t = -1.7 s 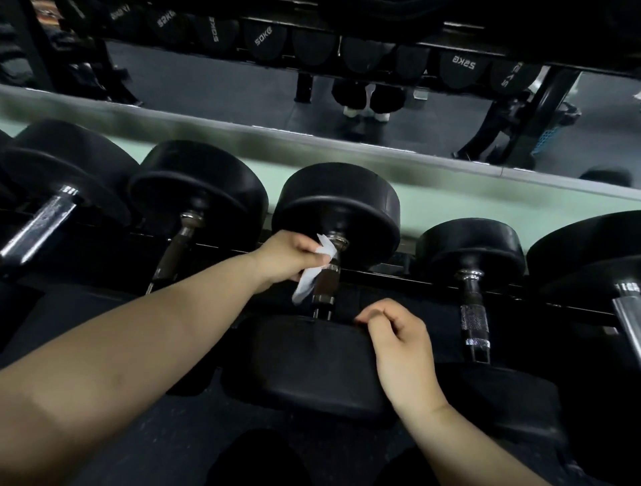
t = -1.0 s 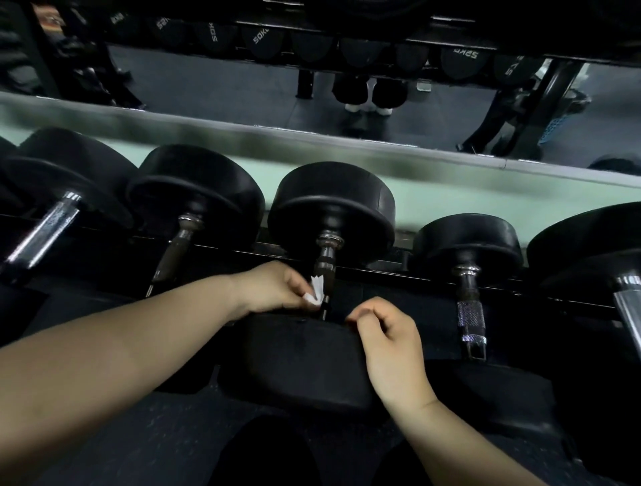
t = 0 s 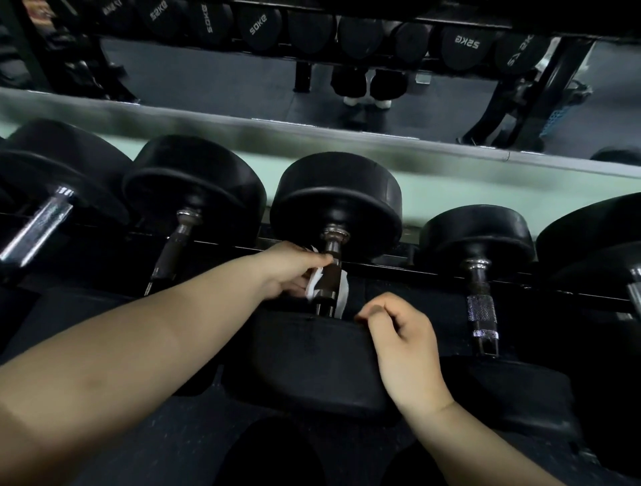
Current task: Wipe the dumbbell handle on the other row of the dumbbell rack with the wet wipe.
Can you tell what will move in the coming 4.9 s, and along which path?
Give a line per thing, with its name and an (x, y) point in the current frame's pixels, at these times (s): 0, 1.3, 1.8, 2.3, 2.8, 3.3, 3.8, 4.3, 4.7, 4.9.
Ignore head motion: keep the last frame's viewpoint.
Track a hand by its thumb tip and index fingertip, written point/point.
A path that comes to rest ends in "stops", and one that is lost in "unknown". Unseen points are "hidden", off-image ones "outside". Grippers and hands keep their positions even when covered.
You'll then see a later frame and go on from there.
white wet wipe: (327, 288) (321, 266) (331, 291) (286, 262) outside hidden hidden outside (16, 86) (47, 163)
left hand: (330, 260)/(330, 266) (307, 269)/(321, 252) (309, 294)/(325, 277) (272, 269)/(279, 243) unknown
right hand: (363, 301)/(356, 327) (371, 312)/(357, 331) (368, 308)/(358, 331) (374, 302)/(361, 304) unknown

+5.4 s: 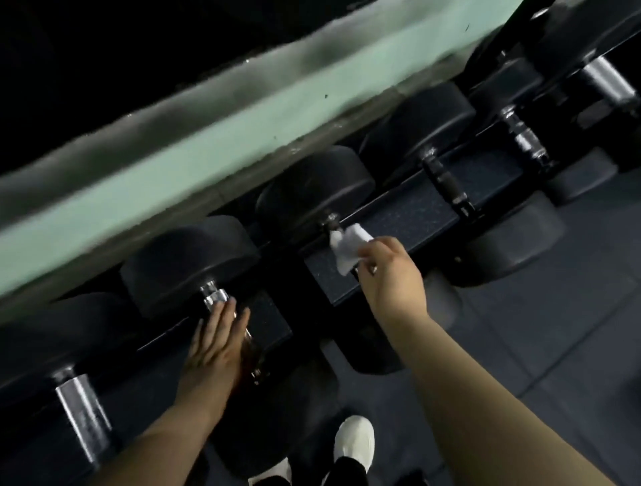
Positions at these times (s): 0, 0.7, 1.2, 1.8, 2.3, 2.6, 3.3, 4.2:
white wet wipe: (350, 248) (343, 258) (352, 246) (367, 256) (353, 240) (346, 233) (363, 266) (334, 254)
left hand: (235, 369)/(243, 310) (257, 332)/(239, 304) (265, 316)/(246, 298) (275, 335)/(280, 324) (306, 381)/(305, 369) (304, 362)/(308, 373) (302, 361)/(307, 370) (300, 360)/(305, 367)
right hand: (366, 254)/(359, 250) (350, 260)/(349, 242) (353, 240)/(358, 240) (366, 254)/(366, 253) (352, 228)/(356, 231) (348, 225)/(351, 230) (365, 246)/(370, 260) (325, 275)/(323, 254)

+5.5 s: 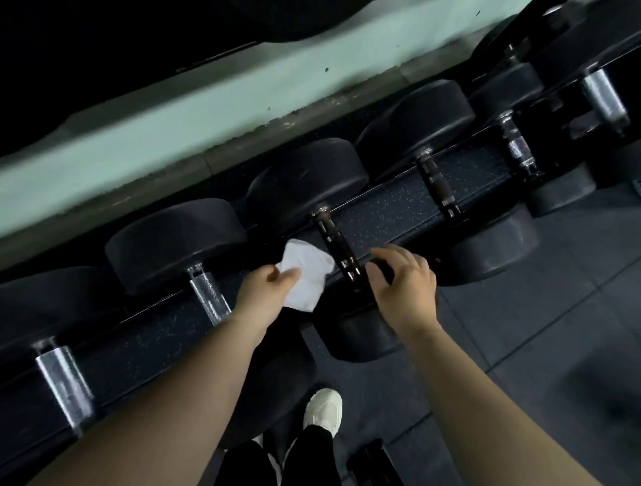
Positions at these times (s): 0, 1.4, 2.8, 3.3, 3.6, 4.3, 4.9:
white wet wipe: (306, 275) (331, 269) outside (213, 327) (196, 300) (215, 345) (226, 297)
left hand: (298, 266)/(297, 277) (322, 258)/(319, 267) (119, 472)/outside (179, 415)/(187, 376) (201, 417)/(230, 403) (201, 438)/(222, 418) (197, 418)/(218, 386)
right hand: (365, 265)/(368, 250) (392, 273)/(386, 282) outside (220, 316)/(211, 332) (203, 301)/(202, 294) (228, 349)/(222, 356) (232, 294)/(224, 300)

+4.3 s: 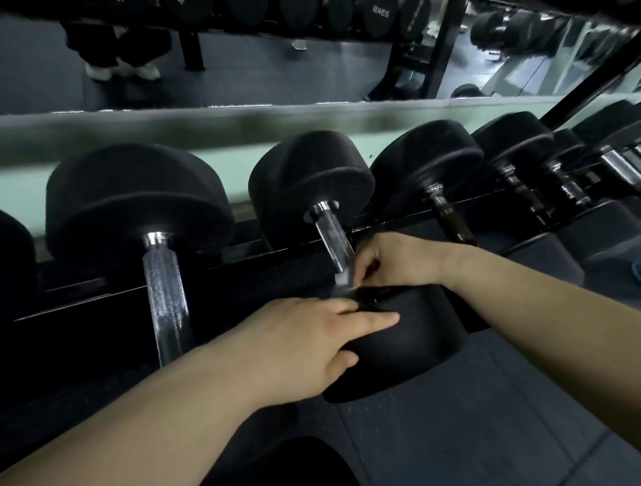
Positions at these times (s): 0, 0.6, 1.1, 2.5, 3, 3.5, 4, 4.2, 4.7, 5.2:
white wet wipe: (344, 283) (363, 230) (350, 237) (279, 249) (318, 259) (324, 259) (327, 246) (346, 275) (331, 253) (347, 280)
left hand: (376, 341)/(425, 291) (361, 324)/(400, 273) (354, 322)/(399, 279) (278, 244)/(279, 241) (306, 245)/(316, 241) (328, 251)/(323, 243) (336, 242)/(329, 233) (353, 284)/(354, 278) (318, 261)/(328, 238) (329, 292)/(331, 262)
right hand: (359, 289)/(352, 296) (363, 234)/(368, 225) (346, 238)/(346, 230) (384, 264)/(374, 268) (392, 266)/(381, 275) (393, 266)/(384, 280) stops

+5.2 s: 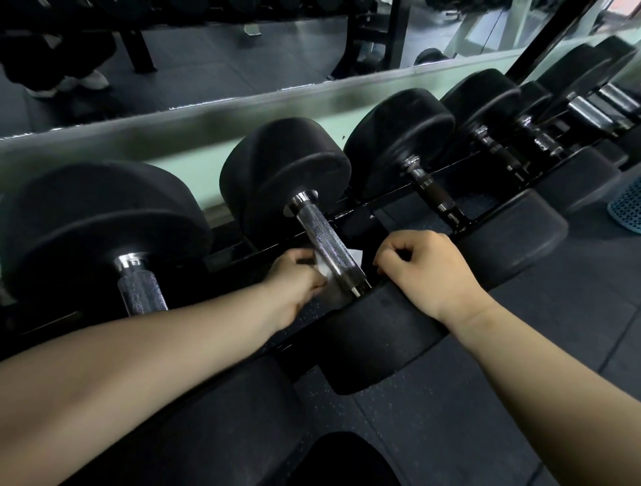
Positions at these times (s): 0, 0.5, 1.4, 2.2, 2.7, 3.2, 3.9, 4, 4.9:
white wet wipe: (338, 269) (335, 263) (205, 302) (139, 354) (126, 320) (111, 302) (168, 344) (166, 345) (163, 343)
left hand: (321, 284)/(319, 253) (313, 265)/(310, 237) (153, 342)/(149, 334) outside/(145, 431) outside/(148, 419) outside/(130, 452) outside/(123, 455) outside/(125, 455) (136, 478)/(118, 436)
right hand: (380, 248)/(375, 263) (380, 248)/(377, 265) (223, 271)/(225, 268) (149, 354)/(149, 358) (145, 319)/(140, 326) (118, 310)/(120, 307) (183, 356)/(172, 357) (182, 356)/(170, 355) (170, 346)/(150, 345)

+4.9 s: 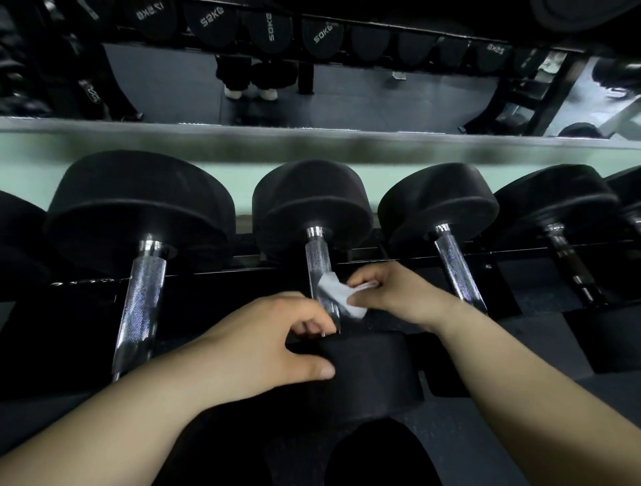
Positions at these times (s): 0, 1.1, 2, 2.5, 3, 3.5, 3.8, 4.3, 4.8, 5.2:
white wet wipe: (343, 295) (305, 266) (312, 264) (283, 277) (296, 300) (304, 308) (319, 292) (296, 307) (335, 230) hidden
left hand: (341, 363)/(350, 330) (312, 265)/(316, 253) (311, 271)/(318, 264) (269, 268)/(279, 259) (303, 290)/(301, 287) (293, 320)/(314, 307) (303, 304)/(322, 286) (291, 311)/(307, 297) (291, 250)/(337, 193) unknown
right hand: (341, 300)/(341, 291) (363, 302)/(352, 321) (362, 305)/(356, 331) (365, 304)/(357, 328) (363, 305)/(356, 329) (369, 307)/(359, 328) (372, 307)/(358, 324) (373, 306)/(361, 325) (418, 209)/(352, 231) unknown

